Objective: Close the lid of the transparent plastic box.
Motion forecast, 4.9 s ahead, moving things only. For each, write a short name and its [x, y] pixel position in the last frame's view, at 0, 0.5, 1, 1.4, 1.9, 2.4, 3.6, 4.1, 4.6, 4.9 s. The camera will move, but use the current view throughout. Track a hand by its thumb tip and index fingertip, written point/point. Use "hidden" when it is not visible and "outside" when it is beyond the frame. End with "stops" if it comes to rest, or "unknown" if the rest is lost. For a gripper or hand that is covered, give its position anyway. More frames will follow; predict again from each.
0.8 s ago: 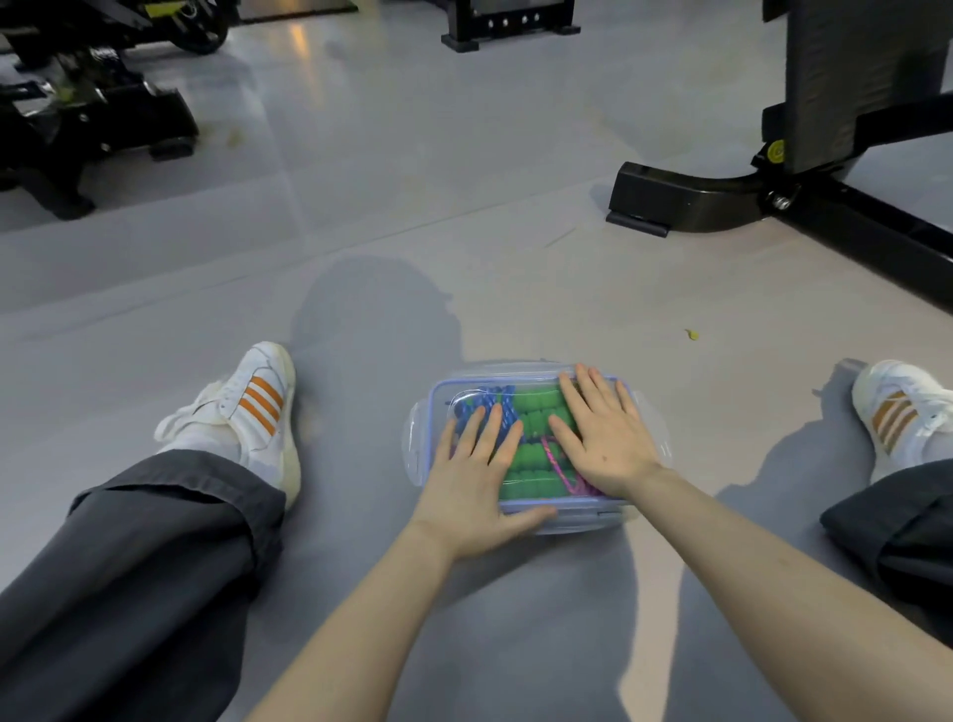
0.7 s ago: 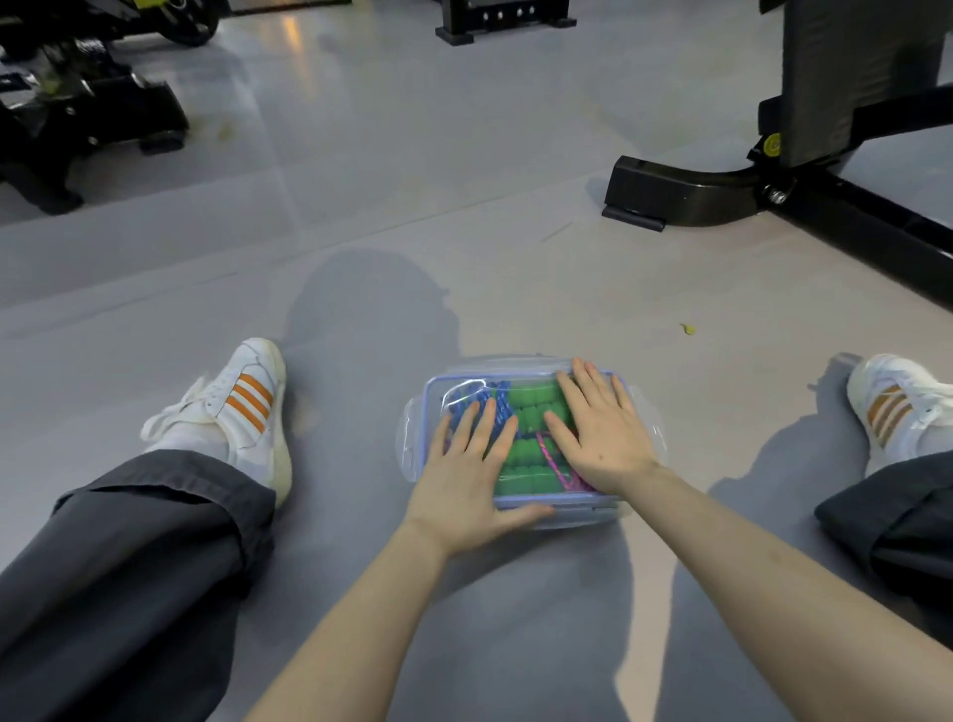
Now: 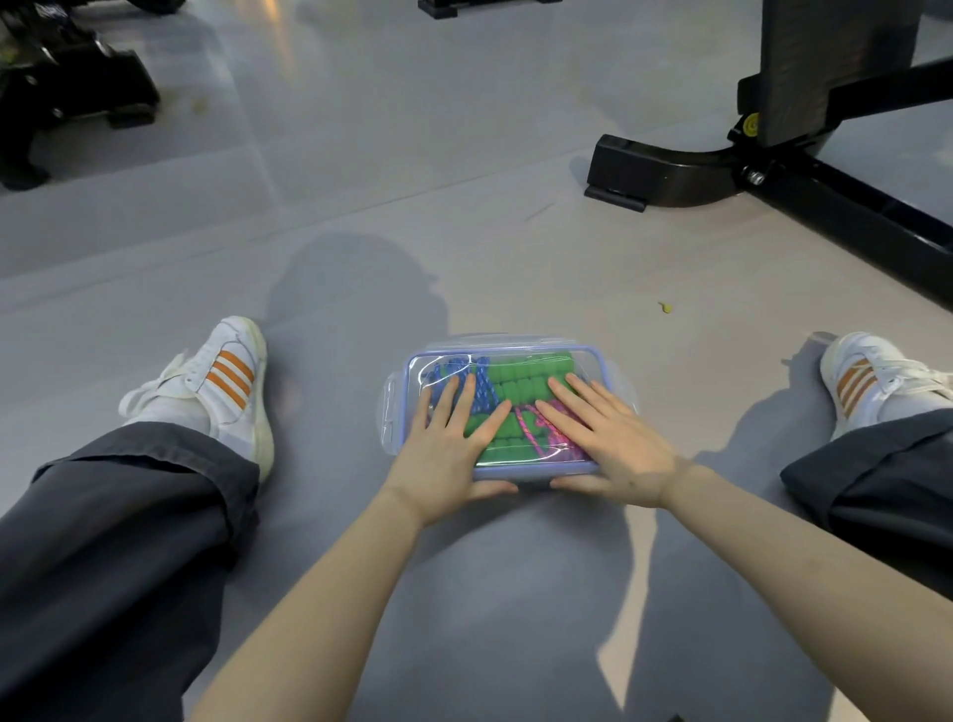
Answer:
transparent lidded plastic box of jump ropes: [508, 412] [523, 395] [503, 399] [543, 404] [550, 405] [548, 407] [535, 418] [534, 411] [516, 423] [504, 418]
left hand: [519, 482]/[496, 415] [504, 454]/[510, 391] [511, 410]/[480, 376] [550, 445]/[534, 378] [554, 505]/[541, 417] [545, 498]/[534, 427] [530, 488]/[521, 405] [517, 474]/[515, 409] [459, 449]/[495, 389] [527, 441]/[488, 411]
right hand: [544, 467]/[541, 399] [533, 458]/[554, 405] [547, 421]/[547, 378] [585, 459]/[586, 441] [552, 496]/[554, 414] [555, 495]/[560, 427] [567, 483]/[561, 412] [565, 467]/[557, 408] [540, 466]/[537, 442] [557, 425]/[533, 389]

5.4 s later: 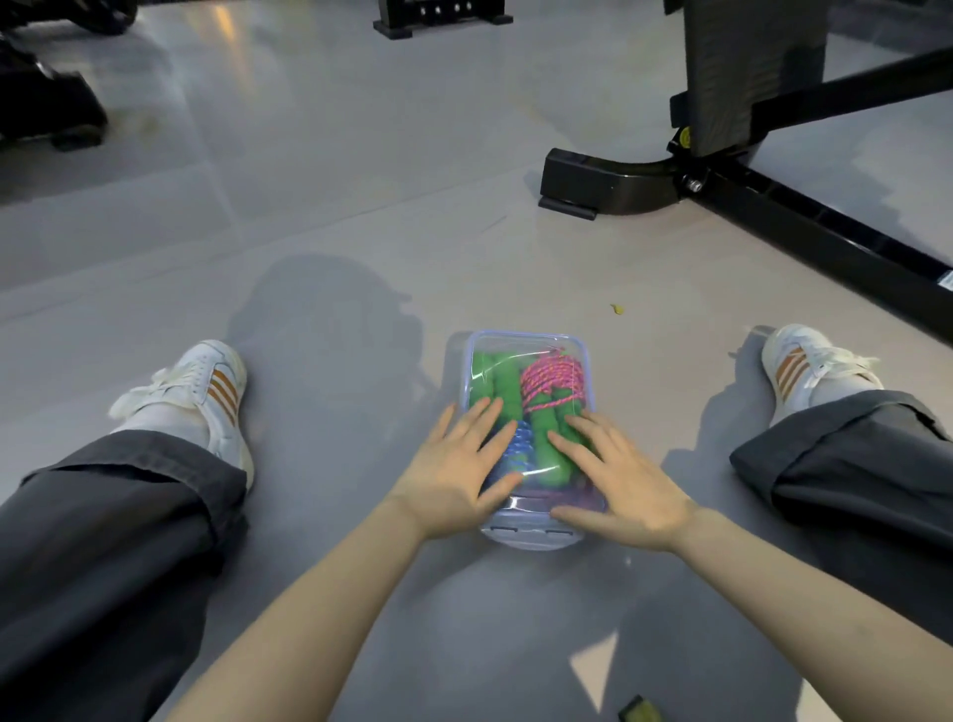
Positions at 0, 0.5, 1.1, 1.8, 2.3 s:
transparent lidded plastic box of jump ropes: [529, 435] [528, 430] [501, 441] [503, 429] [526, 439]
left hand: [523, 472]/[513, 415] [533, 520]/[504, 446] [375, 427]/[402, 379] [508, 458]/[469, 420] [564, 488]/[497, 414]
right hand: [545, 507]/[547, 432] [538, 522]/[549, 437] [492, 479]/[496, 454] [526, 440]/[536, 386] [556, 451]/[566, 398]

